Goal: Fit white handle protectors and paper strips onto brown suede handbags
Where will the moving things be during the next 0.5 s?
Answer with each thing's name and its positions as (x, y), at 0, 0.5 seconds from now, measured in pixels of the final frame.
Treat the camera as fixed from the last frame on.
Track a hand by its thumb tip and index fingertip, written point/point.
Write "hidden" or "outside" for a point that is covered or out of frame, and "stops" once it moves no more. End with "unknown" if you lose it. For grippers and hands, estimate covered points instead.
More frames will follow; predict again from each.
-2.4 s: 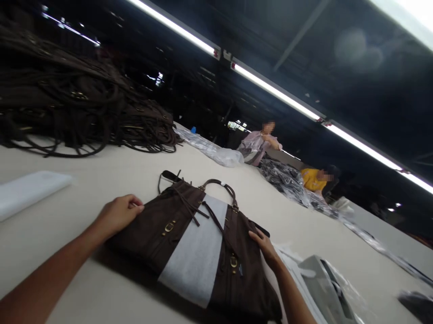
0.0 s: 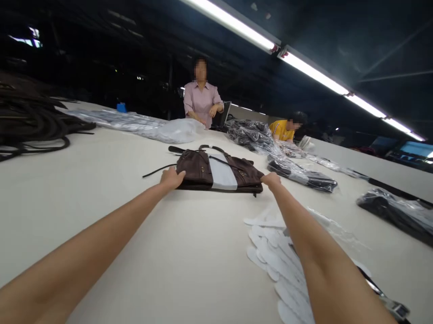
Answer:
brown suede handbag with paper band: (218, 171) (223, 180)
left hand: (185, 171)/(177, 170) outside
right hand: (259, 173)/(262, 172) (146, 231)/(142, 223)

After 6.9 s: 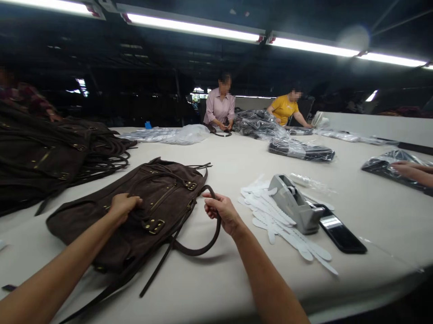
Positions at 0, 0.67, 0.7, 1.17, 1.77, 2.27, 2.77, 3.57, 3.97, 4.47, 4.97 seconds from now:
brown suede handbag: (132, 214) (143, 206) (144, 206) (157, 187) (138, 191) (115, 200) (120, 199) (106, 201) (103, 200) (90, 206) (98, 207)
white handle protector strip: hidden hidden hidden hidden hidden (211, 231) (217, 205) (197, 212) (194, 206) (180, 205) (180, 208)
right hand: (204, 201)/(203, 197) (220, 188)/(220, 190) (218, 190)/(218, 191) (216, 204)/(214, 203) (257, 207)/(257, 205) (195, 220)/(196, 224) (216, 195)/(219, 197) (196, 209)/(200, 208) (187, 208)/(190, 208) (180, 209)/(183, 199) (180, 212)/(187, 218)

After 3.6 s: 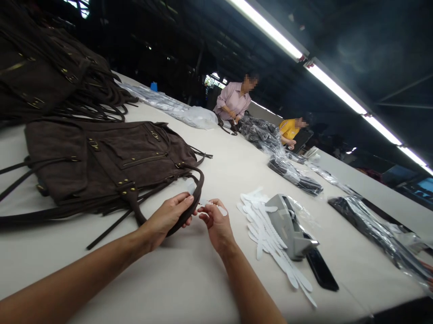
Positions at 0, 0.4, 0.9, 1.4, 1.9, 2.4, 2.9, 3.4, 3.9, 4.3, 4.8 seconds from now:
brown suede handbag: (112, 162) (108, 159) (98, 164) (103, 168) (114, 169) (124, 174) (136, 177) (132, 173) (132, 173) (145, 187) (144, 193)
white handle protector strip: (206, 208) (209, 203) (203, 199) (196, 201) (194, 205) (197, 207) (201, 212) (197, 213) (198, 221) (205, 248) (208, 255)
left hand: (199, 196)/(197, 205) (197, 199)/(198, 203) (198, 201)/(205, 201) (197, 201)/(195, 206) (199, 201)/(197, 204) (200, 209)/(200, 212) (201, 211)/(199, 213) (202, 209)/(199, 210) (199, 210)/(184, 221) (207, 244)/(194, 256) (206, 249)/(191, 261)
right hand: (206, 204)/(210, 205) (204, 203)/(206, 204) (203, 204)/(206, 193) (198, 206)/(199, 213) (196, 211)/(197, 219) (197, 207)/(201, 221) (200, 210)/(206, 211) (199, 209)/(200, 216) (209, 207)/(206, 221) (214, 239)/(204, 265) (218, 244)/(199, 272)

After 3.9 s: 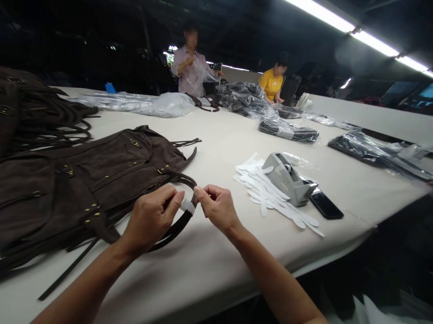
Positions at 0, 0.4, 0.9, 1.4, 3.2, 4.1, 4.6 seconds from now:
brown suede handbag: (85, 184) (99, 193) (93, 201) (89, 200) (96, 172) (144, 143) (144, 143)
white handle protector strip: (187, 205) (201, 226) (201, 232) hidden hidden (219, 162) (219, 162)
brown suede handbag: (20, 108) (20, 108) (20, 108) (20, 108) (20, 108) (20, 108) outside
left hand: (183, 195)/(173, 210) (201, 222)/(192, 235) (197, 227)/(187, 242) (189, 231)/(180, 247) (116, 211)/(137, 192) (85, 158)/(76, 152) (15, 162)/(4, 163)
right hand: (192, 189)/(195, 203) (205, 216)/(204, 240) (208, 219)/(198, 247) (190, 217)/(188, 244) (197, 207)/(192, 197) (204, 185)/(202, 180) (196, 182)/(194, 179)

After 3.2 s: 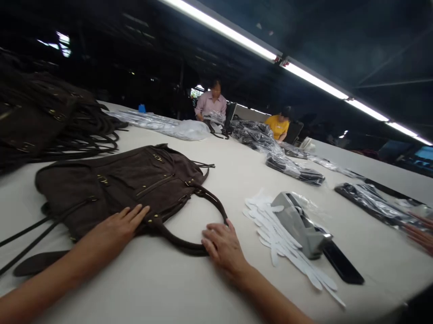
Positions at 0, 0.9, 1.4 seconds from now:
brown suede handbag: (122, 187) (166, 164) (166, 164)
brown suede handbag: (37, 112) (37, 112) outside
left hand: (123, 230)/(146, 212) (112, 170)/(106, 163) (50, 164)/(40, 163)
right hand: (207, 240)/(202, 228) (212, 214)/(210, 208) (206, 211)/(203, 206)

